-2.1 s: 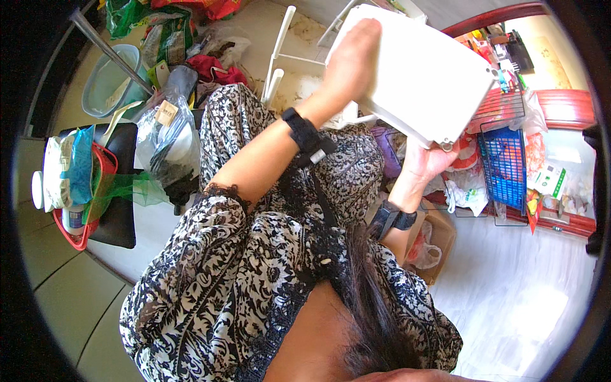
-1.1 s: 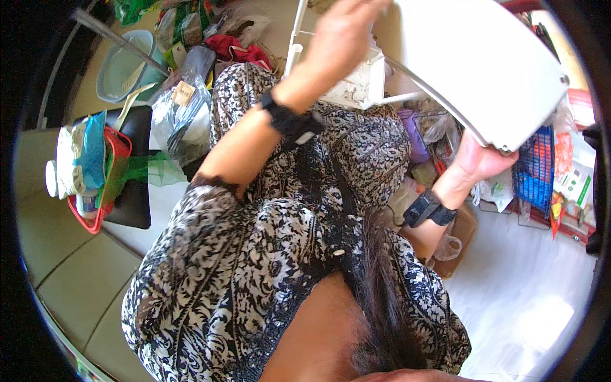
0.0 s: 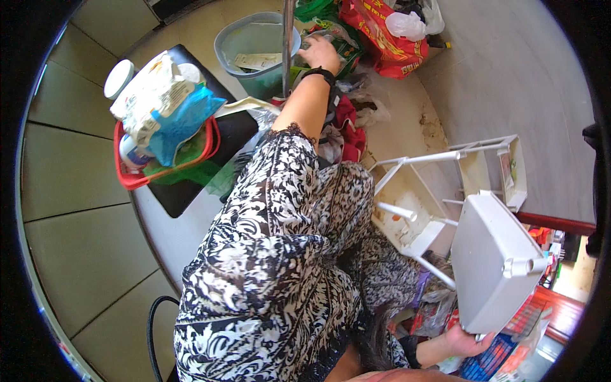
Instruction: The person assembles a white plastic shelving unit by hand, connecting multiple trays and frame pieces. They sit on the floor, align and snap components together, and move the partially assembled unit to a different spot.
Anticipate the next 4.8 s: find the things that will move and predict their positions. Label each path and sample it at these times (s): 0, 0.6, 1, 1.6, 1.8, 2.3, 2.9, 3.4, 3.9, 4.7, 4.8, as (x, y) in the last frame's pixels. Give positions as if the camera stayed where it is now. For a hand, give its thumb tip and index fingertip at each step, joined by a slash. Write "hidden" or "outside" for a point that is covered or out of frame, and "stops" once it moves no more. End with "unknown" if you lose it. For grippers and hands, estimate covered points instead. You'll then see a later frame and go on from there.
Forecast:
white plastic tray without posts: (495, 263) (488, 231) (486, 232) (486, 215) (484, 213) (474, 234) (488, 225) (502, 166) (376, 71) (345, 108) (345, 108)
blue-green trash bin with liner: (256, 50) (256, 50) (256, 50) (256, 50) (256, 50) (256, 50) (256, 50) (266, 62) (264, 65) (286, 62) (288, 62)
flat white wrapper: (258, 61) (258, 61) (258, 61) (255, 67) (275, 16) (341, 91) (341, 105) (341, 105) (341, 105) hidden hidden
left hand: (326, 52)/(314, 42) (297, 74)/(293, 73) (299, 70)/(295, 73) (283, 65)/(279, 67) (312, 34)/(306, 31) (353, 113)/(353, 104) (305, 102)/(298, 92) (273, 89)/(286, 99) (276, 100)/(280, 104) (301, 109)/(303, 112) (302, 108)/(302, 111)
right hand: (496, 331)/(500, 313) (506, 299)/(506, 283) (510, 292)/(508, 276) (518, 266)/(514, 252) (513, 264)/(509, 249) (504, 288)/(509, 268) (519, 270)/(518, 262) (544, 227)/(549, 214) (463, 140)/(469, 135) (393, 162)/(385, 145) (389, 147)/(385, 128)

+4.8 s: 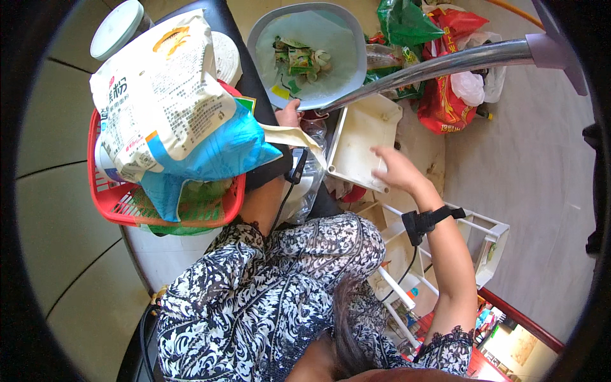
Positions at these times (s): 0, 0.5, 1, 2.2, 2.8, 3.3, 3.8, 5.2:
blue-green trash bin with liner: (306, 55) (336, 30) (367, 30) (386, 33) (381, 35) (368, 41) (314, 56) hidden
bunch of green snack packets: (296, 59) (296, 59) (326, 30) (349, 38) (360, 64) (351, 71) (399, 68) (305, 86)
left hand: (296, 100)/(295, 102) (321, 88)/(316, 81) (333, 96)/(331, 96) (340, 100)/(339, 104) (337, 99)/(333, 95) (327, 96)/(323, 91) (305, 103)/(306, 106) (342, 189)/(341, 186)
right hand: (373, 167)/(374, 146) (389, 49)/(397, 40) (330, 29)/outside (350, 25)/(352, 5) (358, 53)/(363, 52) (352, 60)/(351, 60) (402, 59)/(397, 58) (307, 81)/(312, 80)

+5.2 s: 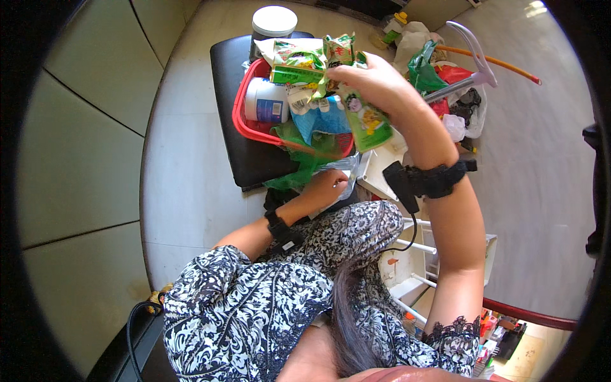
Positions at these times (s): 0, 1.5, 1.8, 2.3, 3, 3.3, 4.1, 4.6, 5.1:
white tray with posts and orange scrap: (403, 265) (403, 265) (403, 265) (403, 265) (433, 276) (438, 304) (455, 304) (438, 315) (418, 278)
white tray with posts: hidden hidden hidden hidden (376, 211) (382, 226) (392, 217) (379, 220) (356, 214)
bunch of green snack packets: (325, 76) (185, 37) stops
left hand: (347, 184)/(346, 181) (268, 132)/(276, 114) (337, 162)/(360, 130) (336, 206)/(345, 194) (474, 158)/(450, 157) (491, 145)/(456, 140) (440, 142)/(433, 147) (429, 152)/(424, 165) (372, 177)/(362, 183)
right hand: (328, 72)/(333, 70) outside (354, 204)/(363, 194) (338, 226)/(335, 223) (369, 216)/(379, 228) (395, 231)/(397, 231) (421, 253)/(411, 250) (397, 260)/(411, 255) (384, 257)/(388, 265)

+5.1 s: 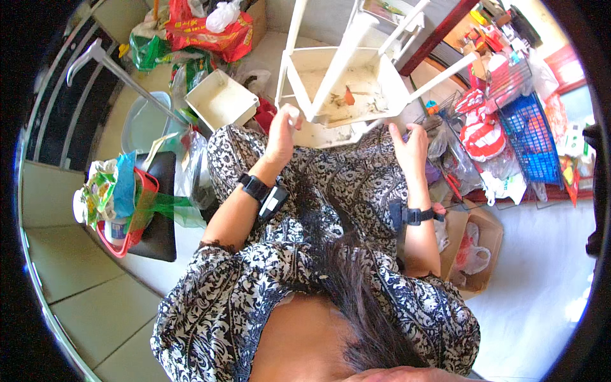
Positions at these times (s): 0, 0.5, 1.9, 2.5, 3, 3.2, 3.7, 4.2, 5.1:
white tray with posts and orange scrap: (346, 86) (366, 123) (336, 151) (331, 159) (333, 159) (335, 167) (332, 166) (342, 103) (304, 77)
white tray with posts: (325, 136) (311, 138) hidden hidden hidden hidden hidden hidden (316, 142)
left hand: (292, 110)/(295, 121) (330, 158)/(333, 166) (320, 121)/(332, 97) (319, 128)/(335, 103) (360, 111)/(358, 112) (364, 114)/(358, 122) (364, 116)/(358, 125) (240, 28)/(253, 26) (356, 92)/(358, 81)
right hand: (390, 124)/(407, 123) (314, 122)/(329, 123) (347, 106)/(340, 100) (333, 117)/(324, 119) (345, 116)/(340, 117) (353, 115)/(350, 116) (352, 116)/(350, 119) (382, 86)/(376, 91) (332, 96)/(331, 104)

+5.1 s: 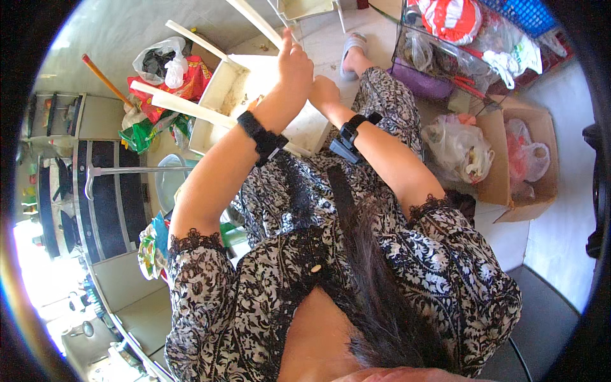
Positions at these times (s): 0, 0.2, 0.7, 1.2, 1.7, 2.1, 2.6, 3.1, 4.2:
white tray with posts and orange scrap: (250, 95) (239, 108) (248, 106) (256, 105) (271, 100) (271, 103) (262, 110) (227, 85) (253, 67)
white tray with posts: (307, 129) (298, 138) (290, 138) (282, 138) (324, 111) (321, 107) (313, 106) (319, 98) (334, 107)
left hand: (301, 73)/(298, 62) (293, 88)/(287, 82) (303, 113)/(300, 111) (296, 103)/(289, 101) (300, 123)/(307, 109) (300, 138)/(310, 119) (306, 144)/(311, 123) (267, 101)/(262, 96) (280, 93)/(281, 89)
right hand: (301, 82)/(308, 87) (304, 98)/(309, 102) (310, 119)/(312, 119) (315, 106)/(311, 112) (304, 139)/(304, 143) (304, 132)/(306, 134) (315, 133)/(319, 134) (336, 116)/(336, 116) (357, 136)/(355, 141)

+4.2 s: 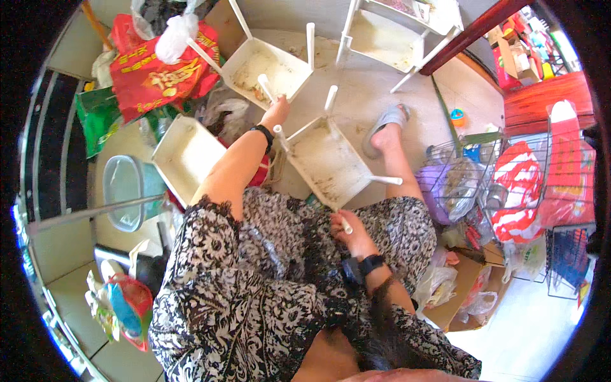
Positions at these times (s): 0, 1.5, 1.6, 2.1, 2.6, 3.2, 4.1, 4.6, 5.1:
white tray with posts and orange scrap: (266, 73) (275, 86) (275, 86) (275, 86) (275, 86) (275, 86) (275, 86) (275, 86) hidden
two-tier white plastic shelf: (396, 27) (396, 27) (396, 27) (396, 27) (393, 21) (460, 63) (422, 271) (456, 254) (375, 333)
pink and green packets: hidden hidden hidden (406, 5) (406, 5) (406, 5) (455, 93) (465, 97) (379, 90)
left hand: (275, 111)/(277, 106) (275, 164)/(275, 158) (278, 147)/(280, 135) (320, 187)/(334, 155) (321, 185)/(327, 165) (402, 71)/(436, 27) (442, 150)/(401, 54) (458, 120)/(448, 97) (379, 117)/(344, 78)
right hand: (339, 211)/(336, 217) (416, 83)/(413, 84) (429, 60)/(425, 64) (462, 17)/(466, 27) (438, 24)/(438, 37) (501, 60)/(491, 62) (576, 109)/(563, 113) (573, 118)/(564, 129) (537, 72)/(520, 91)

